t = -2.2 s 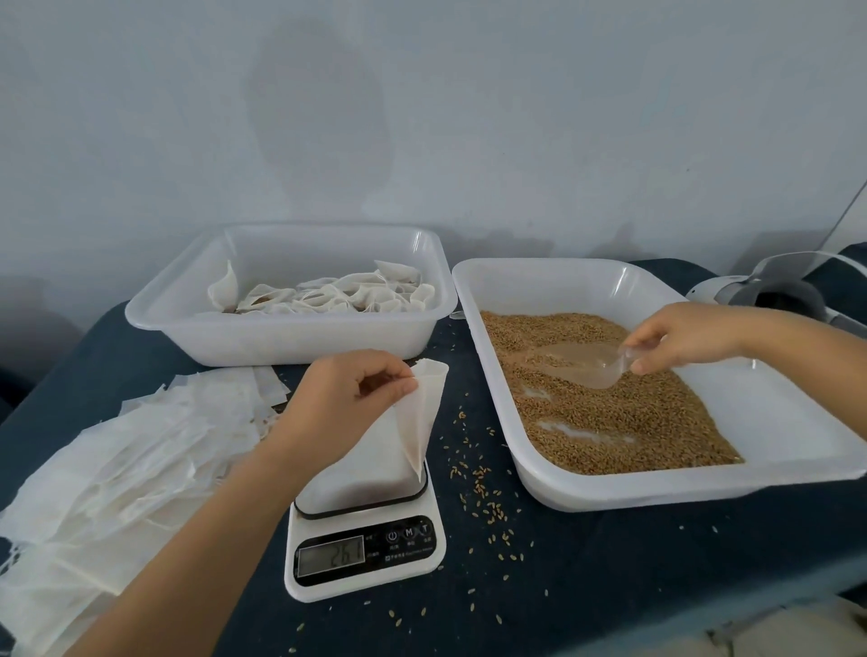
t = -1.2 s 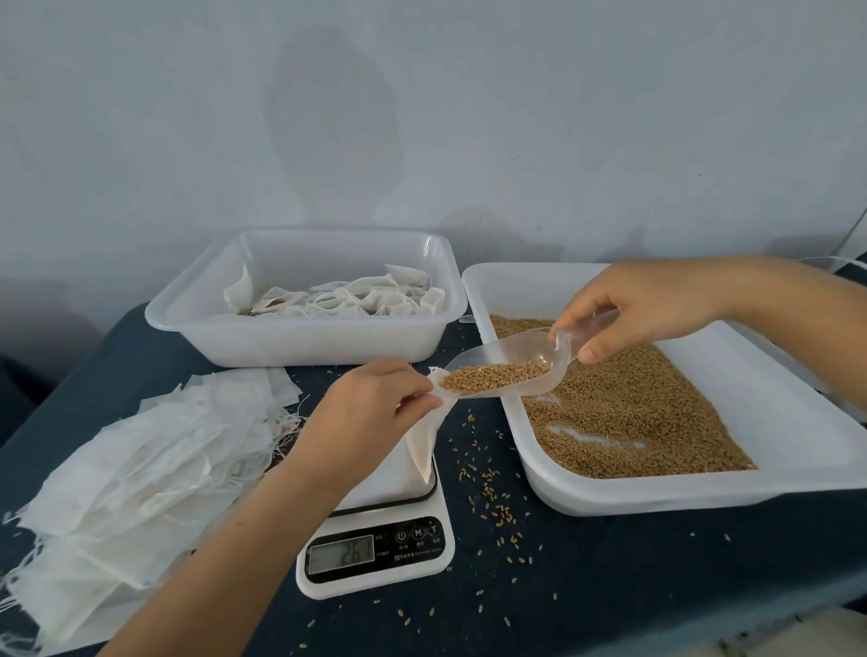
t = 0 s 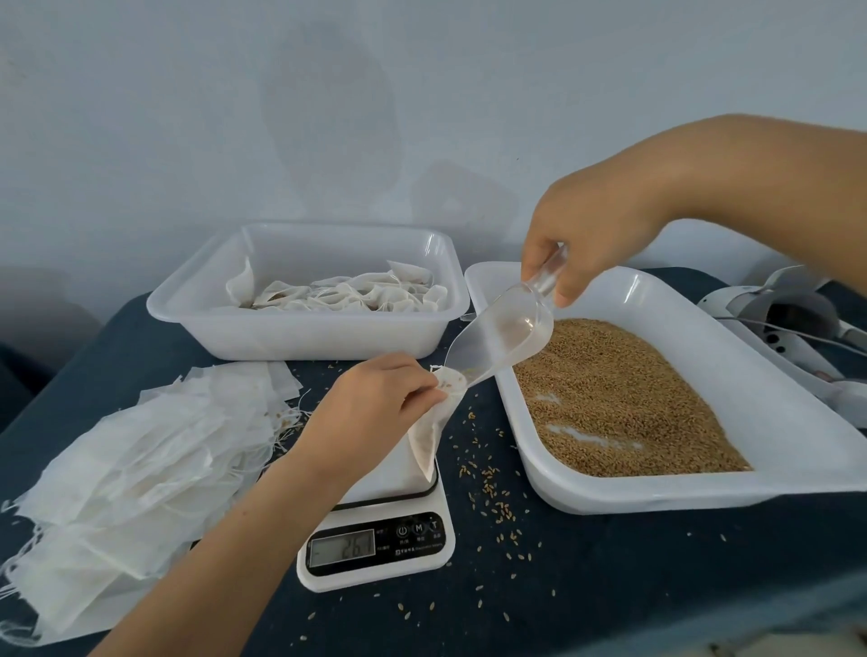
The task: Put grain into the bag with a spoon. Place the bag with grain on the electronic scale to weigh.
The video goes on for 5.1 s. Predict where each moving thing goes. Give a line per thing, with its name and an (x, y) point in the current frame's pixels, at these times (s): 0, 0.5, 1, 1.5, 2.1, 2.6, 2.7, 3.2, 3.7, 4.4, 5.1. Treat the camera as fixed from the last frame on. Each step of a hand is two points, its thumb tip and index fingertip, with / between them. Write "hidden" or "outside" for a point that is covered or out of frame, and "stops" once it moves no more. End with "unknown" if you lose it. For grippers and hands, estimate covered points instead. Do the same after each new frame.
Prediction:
clear plastic scoop: (509, 329) (523, 314) (623, 378) (614, 384) stops
small white drawstring bag: (431, 424) (430, 424) (427, 422) (423, 406) (367, 391) (366, 454) (364, 457) (364, 452) (363, 449) (353, 450) (351, 375)
left hand: (442, 391)/(434, 392) (438, 390)/(431, 391) (416, 394)/(418, 395) (400, 375)/(415, 375) (361, 386)/(363, 368) (355, 449)/(366, 434) (357, 457)/(362, 435) (332, 447)/(339, 429) (318, 455)/(331, 429) (300, 470)/(324, 438) (360, 418)/(349, 382)
right hand: (547, 305)/(521, 291) (574, 301)/(544, 285) (646, 404)/(661, 401) (516, 366)/(485, 280) (363, 363)/(368, 371) (373, 453)/(363, 443) (375, 455)/(360, 436) (393, 453)/(383, 453) (390, 469)/(390, 434) (370, 472)/(361, 455) (344, 335)/(346, 337)

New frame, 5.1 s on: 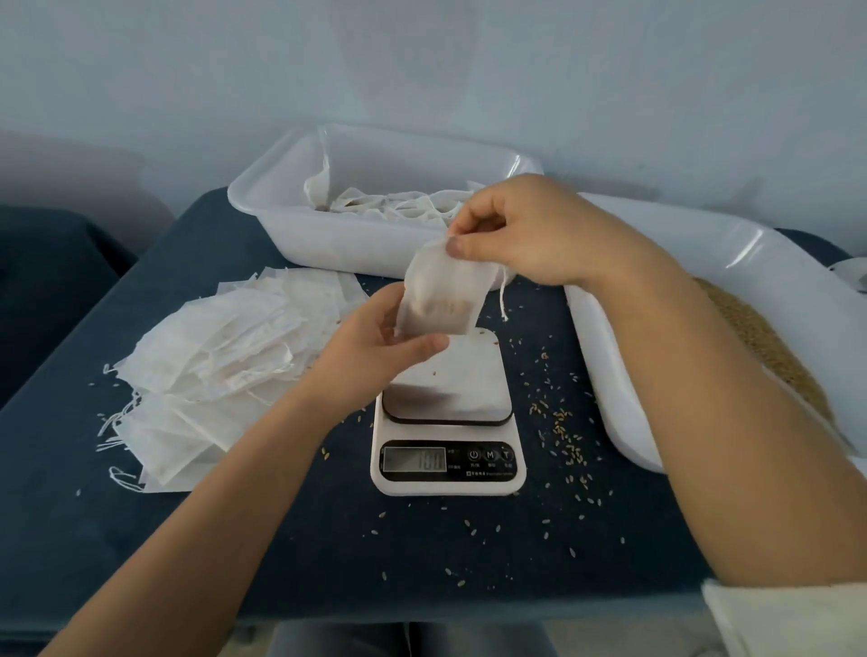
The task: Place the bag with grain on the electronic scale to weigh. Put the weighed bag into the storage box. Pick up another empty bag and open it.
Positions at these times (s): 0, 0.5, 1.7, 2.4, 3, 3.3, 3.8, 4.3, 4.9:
small white drawstring bag: (444, 290) (456, 245) (377, 209) hidden hidden hidden hidden hidden hidden
small white drawstring bag: hidden hidden hidden hidden (251, 323) (238, 333) (125, 296) (264, 247) (409, 343)
left hand: (449, 337)/(440, 298) (446, 277)/(448, 266) (371, 294)/(373, 290) (284, 357)/(291, 348) (221, 322)/(216, 331) (208, 319)/(220, 333) (116, 267)/(109, 323) (229, 226)/(261, 214) (437, 367)/(434, 309)
right hand: (445, 244)/(445, 247) (449, 224)/(467, 227) (390, 193)/(390, 199) (374, 208)/(365, 207) (318, 344)/(308, 342) (318, 348)/(308, 346) (305, 324)/(296, 313) (280, 296)/(281, 298) (389, 334)/(398, 349)

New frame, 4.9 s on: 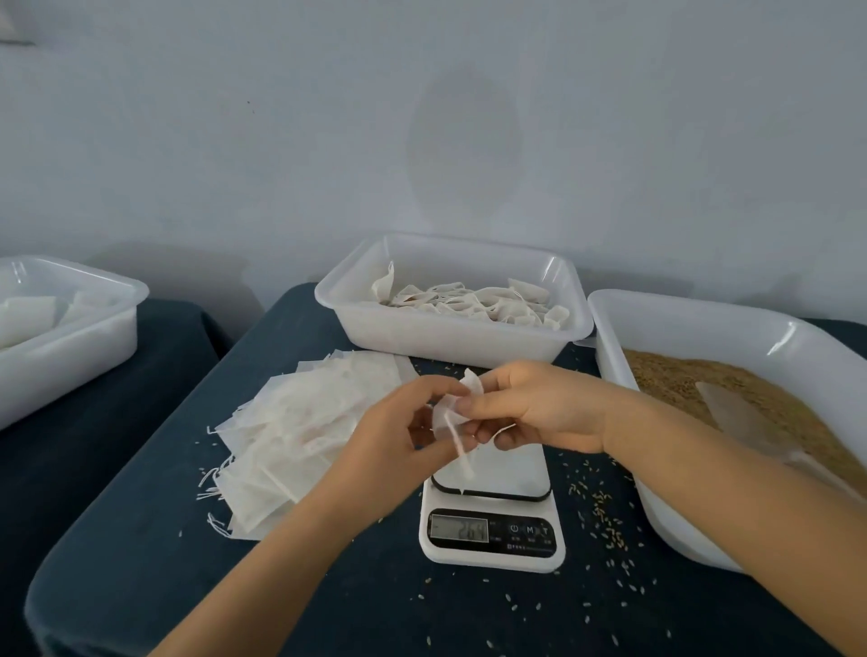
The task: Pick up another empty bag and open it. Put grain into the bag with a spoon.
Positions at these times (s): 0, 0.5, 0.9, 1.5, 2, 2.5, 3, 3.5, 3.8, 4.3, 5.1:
clear plastic scoop: (761, 433) (761, 433) (761, 433) (761, 433) (761, 433) (771, 440) (777, 444) (804, 431) outside (763, 500) (749, 463)
small white drawstring bag: (458, 417) (488, 446) (497, 443) (508, 440) (516, 444) (508, 448) (546, 442) (563, 444) (570, 449) (593, 448) (615, 444)
left hand: (481, 439)/(479, 390) (475, 452)/(492, 440) (484, 440)/(472, 443) (490, 460)/(492, 433) (509, 442)/(502, 429) (507, 427)/(506, 424) (551, 430)/(548, 426) (570, 431)/(567, 428) (582, 435)/(571, 434) (603, 437)/(602, 434) (609, 430)/(619, 426)
right hand: (443, 409)/(449, 422) (470, 424)/(472, 443) (493, 415)/(507, 422) (513, 433)/(509, 423) (517, 415)/(514, 413) (573, 364)/(569, 374) (820, 486)/(855, 492) outside/(860, 437) outside (821, 523)/(780, 501) (813, 497)/(782, 467)

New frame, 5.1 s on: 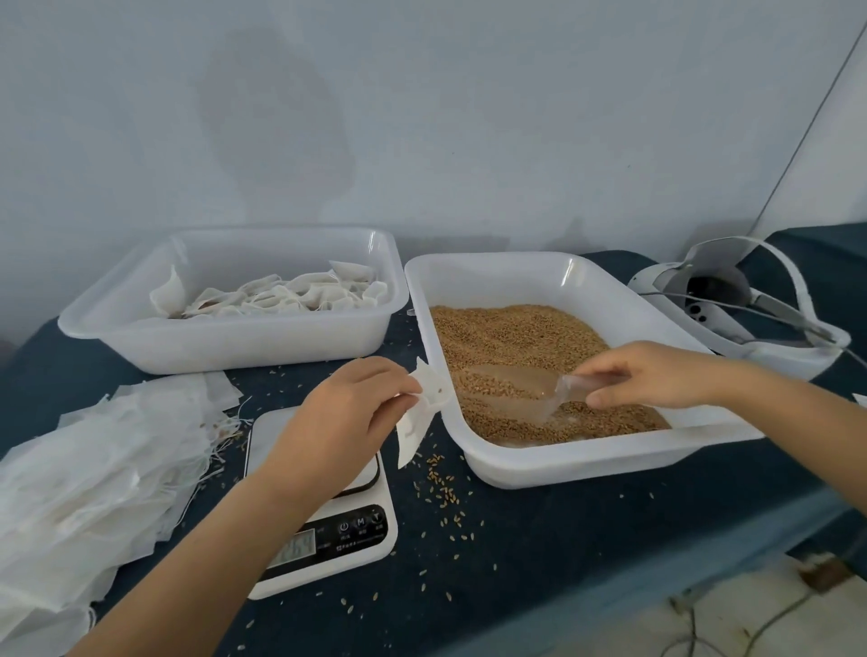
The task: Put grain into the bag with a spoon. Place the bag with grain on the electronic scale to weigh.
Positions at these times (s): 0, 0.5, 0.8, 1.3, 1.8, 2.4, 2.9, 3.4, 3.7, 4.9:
clear plastic scoop: (534, 393) (507, 331) (440, 340) (402, 357) (399, 353) (398, 348) (395, 344) (389, 328) (398, 325) (532, 381)
small white drawstring bag: (420, 410) (398, 399) (347, 416) (284, 448) (292, 447) (308, 449) (320, 448) (325, 431) (326, 427) (301, 388)
left hand: (408, 400)/(418, 393) (384, 382)/(384, 382) (339, 380)/(340, 381) (305, 400)/(310, 397) (318, 404)/(326, 401) (326, 405)/(332, 403) (329, 406)/(334, 405) (322, 396)/(323, 401) (316, 389)/(317, 392) (283, 338)/(295, 340)
right hand: (583, 405)/(561, 387) (576, 339)/(541, 322) (510, 336)/(476, 321) (465, 343)/(433, 330) (454, 322)/(424, 314) (448, 315)/(420, 305) (438, 301)/(410, 289) (430, 281)/(407, 271) (456, 292)/(426, 280) (339, 403)/(298, 290)

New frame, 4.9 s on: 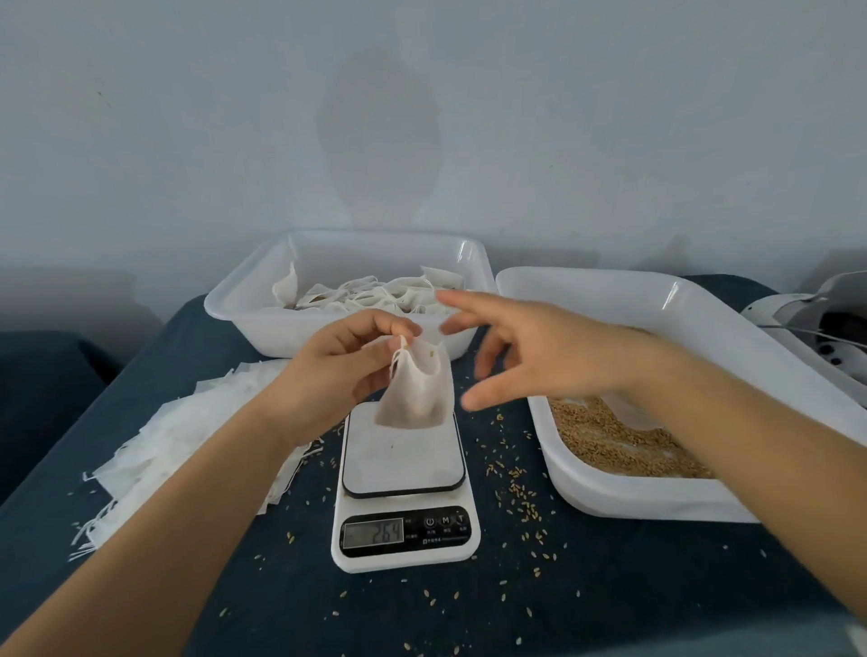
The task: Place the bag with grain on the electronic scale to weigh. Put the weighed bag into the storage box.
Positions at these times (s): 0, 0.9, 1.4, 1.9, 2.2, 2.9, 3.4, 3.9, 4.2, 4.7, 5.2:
small white drawstring bag: (416, 386) (399, 433) (395, 437) (396, 435) (396, 435) (389, 430) (375, 374) (380, 365) (379, 371) (383, 359) (367, 252)
left hand: (405, 338)/(415, 341) (372, 435)/(390, 425) (370, 446)/(388, 432) (354, 466)/(369, 452) (363, 472)/(372, 455) (373, 453)/(381, 431) (388, 384)/(384, 372) (384, 355)/(381, 366) (384, 359)/(383, 368) (389, 357)/(391, 356) (362, 374)/(367, 364)
right hand: (453, 405)/(421, 295) (411, 440)/(401, 428) (408, 436)/(400, 439) (445, 467)/(441, 467) (440, 472)/(437, 468) (402, 428)/(389, 422) (379, 339)/(372, 340) (364, 353)/(379, 348) (366, 352)/(386, 350) (363, 339)/(374, 337) (360, 229)/(367, 227)

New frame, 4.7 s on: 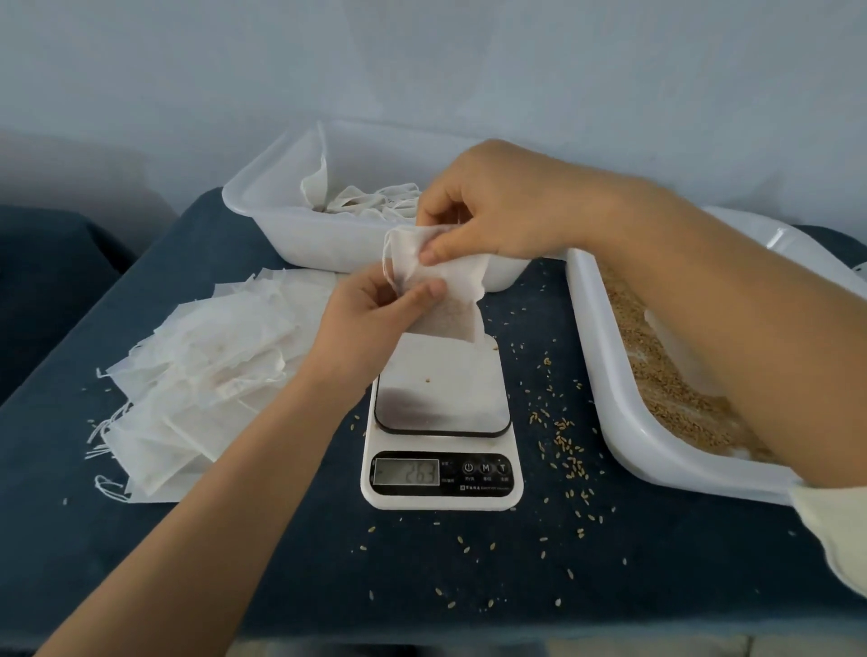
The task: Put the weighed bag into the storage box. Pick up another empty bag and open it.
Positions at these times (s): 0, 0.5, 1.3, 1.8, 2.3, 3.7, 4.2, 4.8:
small white drawstring bag: (438, 282) (420, 146) (361, 208) hidden hidden hidden hidden hidden
small white drawstring bag: hidden hidden hidden hidden (242, 346) (423, 345) (443, 346) (457, 336)
left hand: (445, 280)/(447, 278) (403, 296)/(411, 285) (387, 289)/(392, 275) (355, 296)/(358, 276) (253, 342)/(247, 356) (431, 374)/(412, 316) (449, 366)/(462, 338) (471, 377)/(471, 339)
right hand: (417, 254)/(429, 254) (416, 112)/(424, 112) (378, 194)/(366, 197) (384, 187)/(360, 183) (406, 304)/(379, 296) (392, 334)/(395, 340) (435, 348)/(430, 330) (456, 338)/(445, 298)

